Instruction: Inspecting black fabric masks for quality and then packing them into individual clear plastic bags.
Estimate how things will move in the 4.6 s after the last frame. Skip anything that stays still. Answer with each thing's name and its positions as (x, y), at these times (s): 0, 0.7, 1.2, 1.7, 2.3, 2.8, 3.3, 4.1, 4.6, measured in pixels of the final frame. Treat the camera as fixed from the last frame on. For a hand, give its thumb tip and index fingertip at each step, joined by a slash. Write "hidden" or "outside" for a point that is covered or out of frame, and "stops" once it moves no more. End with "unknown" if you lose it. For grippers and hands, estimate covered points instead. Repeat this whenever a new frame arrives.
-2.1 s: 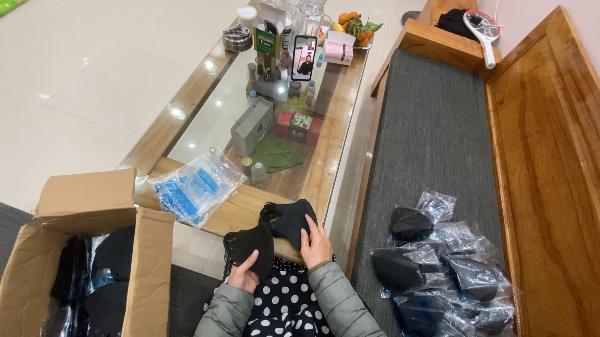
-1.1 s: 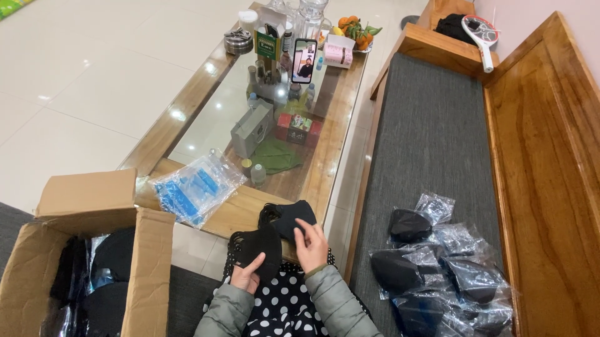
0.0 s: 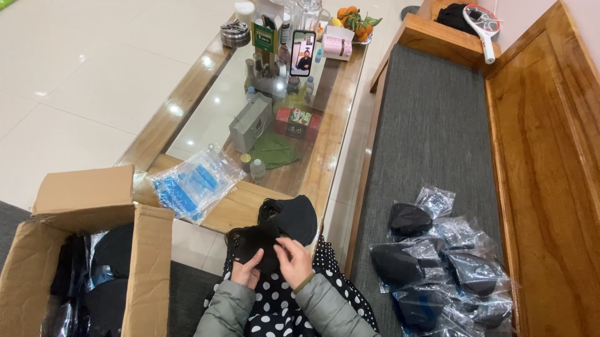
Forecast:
black fabric mask: (262, 240) (293, 216) (293, 217) (293, 216) (292, 216) (295, 215) (295, 215) hidden hidden
black fabric mask: hidden hidden hidden hidden hidden hidden (256, 243) (293, 216) (291, 217)
right hand: (276, 246)/(275, 240) (305, 226)/(311, 214) (302, 228)/(306, 212) (302, 228)/(306, 212) (305, 224)/(306, 212) (279, 235)/(275, 224) (271, 250)/(274, 237) (303, 224)/(309, 216) (301, 227)/(305, 211)

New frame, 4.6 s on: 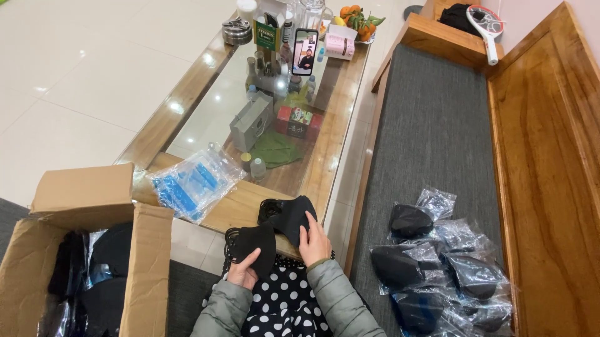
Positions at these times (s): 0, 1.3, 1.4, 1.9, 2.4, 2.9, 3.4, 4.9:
black fabric mask: hidden hidden hidden hidden (255, 243) (260, 238) (293, 217) (292, 217)
right hand: (302, 227)/(306, 211) (303, 226)/(305, 212) (302, 226)/(305, 212) (276, 235)/(274, 222) (267, 249)/(267, 241) (276, 245)/(269, 242) (305, 225)/(311, 213) (302, 227)/(303, 213)

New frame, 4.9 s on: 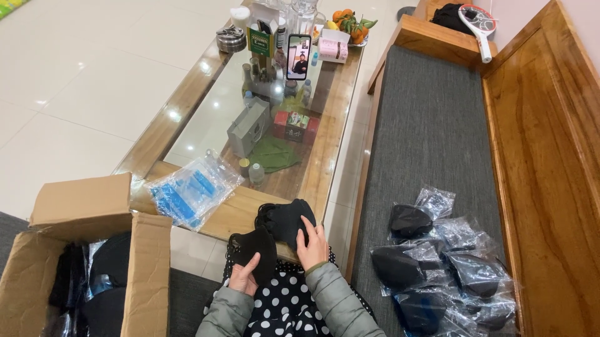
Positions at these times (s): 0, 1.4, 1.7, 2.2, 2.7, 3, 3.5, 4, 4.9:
black fabric mask: hidden (254, 247) (258, 248) (291, 221) stops
left hand: (258, 254)/(259, 245) (259, 254)/(262, 247) (264, 259)/(249, 275) (252, 254)/(241, 277) (253, 255)/(254, 251) (254, 256)/(252, 259) (255, 255)/(246, 272) (258, 254)/(258, 245) (265, 257)/(262, 259)
right hand: (300, 230)/(302, 216) (267, 262)/(268, 256) (273, 251)/(272, 244) (301, 231)/(308, 220) (302, 233)/(309, 216) (301, 233)/(304, 218) (300, 232)/(304, 218) (272, 249)/(275, 235) (272, 254)/(270, 245)

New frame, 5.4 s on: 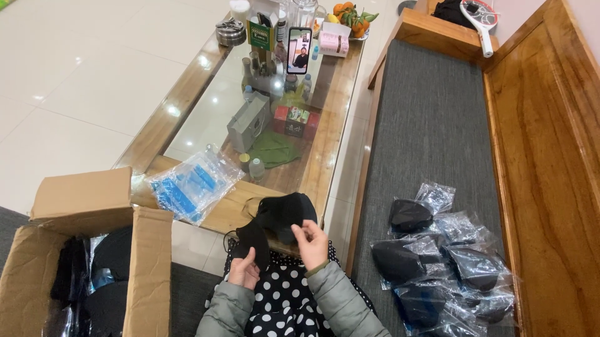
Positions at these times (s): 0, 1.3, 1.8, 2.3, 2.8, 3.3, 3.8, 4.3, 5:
stack of black fabric masks: (289, 215) (289, 215) (289, 215) (289, 215) (289, 215) (291, 217) (295, 222) (293, 230) (295, 233)
left hand: (253, 247)/(247, 269) (258, 249)/(254, 261) (257, 249)/(262, 242) (259, 249)/(261, 242) (258, 251)/(259, 244) (260, 249)/(264, 244) (286, 225)/(284, 197) (289, 240)/(292, 207) (289, 238)/(299, 212)
right hand: (293, 226)/(296, 224) (299, 227)/(305, 211) (299, 226)/(305, 210) (274, 245)/(274, 235) (272, 248)/(269, 240) (300, 225)/(316, 206) (292, 231)/(309, 217) (291, 237)/(298, 220) (295, 242)/(298, 217)

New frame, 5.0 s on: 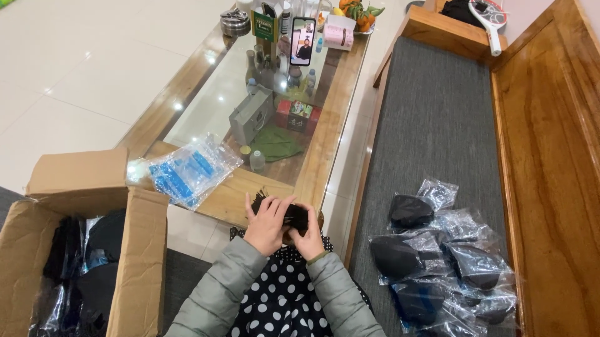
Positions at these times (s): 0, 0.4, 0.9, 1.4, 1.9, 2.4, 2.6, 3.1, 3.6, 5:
clear plastic bag with blue print: hidden hidden hidden hidden hidden hidden hidden hidden (195, 167) (256, 195)
left hand: (284, 224)/(295, 197) (276, 226)/(288, 197) (274, 221)/(293, 197) (273, 224)/(290, 195) (273, 223)/(293, 193) (263, 202)/(267, 195) (271, 210)/(269, 197) (267, 206)/(269, 195) (216, 191)/(208, 180) (274, 207)/(271, 207)
right hand: (291, 228)/(295, 204) (293, 226)/(299, 203) (292, 222)/(296, 207) (290, 224)/(294, 209) (291, 224)/(298, 206) (289, 217)/(293, 207) (287, 216)/(290, 208) (283, 217)/(289, 203) (290, 210)/(291, 210) (293, 207)/(300, 205)

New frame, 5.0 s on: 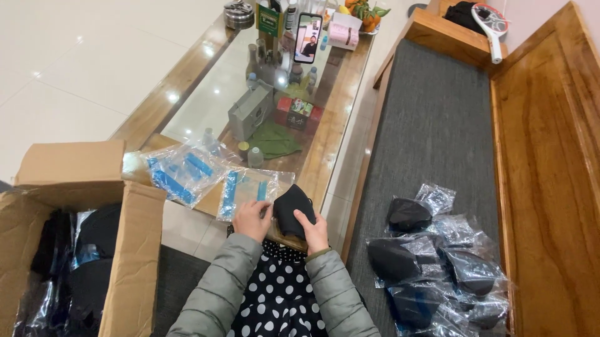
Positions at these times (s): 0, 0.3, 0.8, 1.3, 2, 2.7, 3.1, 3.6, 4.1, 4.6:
stack of black fabric masks: (293, 210) (290, 216) (291, 232) (295, 232) (289, 233) (292, 221) (274, 240) (278, 220) (290, 219) (293, 223)
clear plastic bag with blue print: (254, 194) (255, 189) (256, 197) (269, 202) (265, 214) (283, 217) (271, 244) (275, 220) (288, 219) (292, 222)
left hand: (272, 207)/(270, 206) (270, 207)/(268, 207) (272, 219)/(271, 216) (279, 235)/(281, 230) (279, 237)/(269, 215) (260, 232)/(263, 218) (258, 239)/(262, 225) (254, 230)/(247, 203) (272, 222)/(275, 206) (277, 218)/(277, 211)
right hand: (292, 209)/(299, 206) (288, 215)/(294, 216) (285, 229)/(290, 229) (288, 219)/(294, 222) (297, 216)/(294, 222) (298, 224)/(300, 209) (285, 237)/(287, 215) (284, 234)/(293, 213) (293, 233)/(305, 206) (286, 234)/(301, 207)

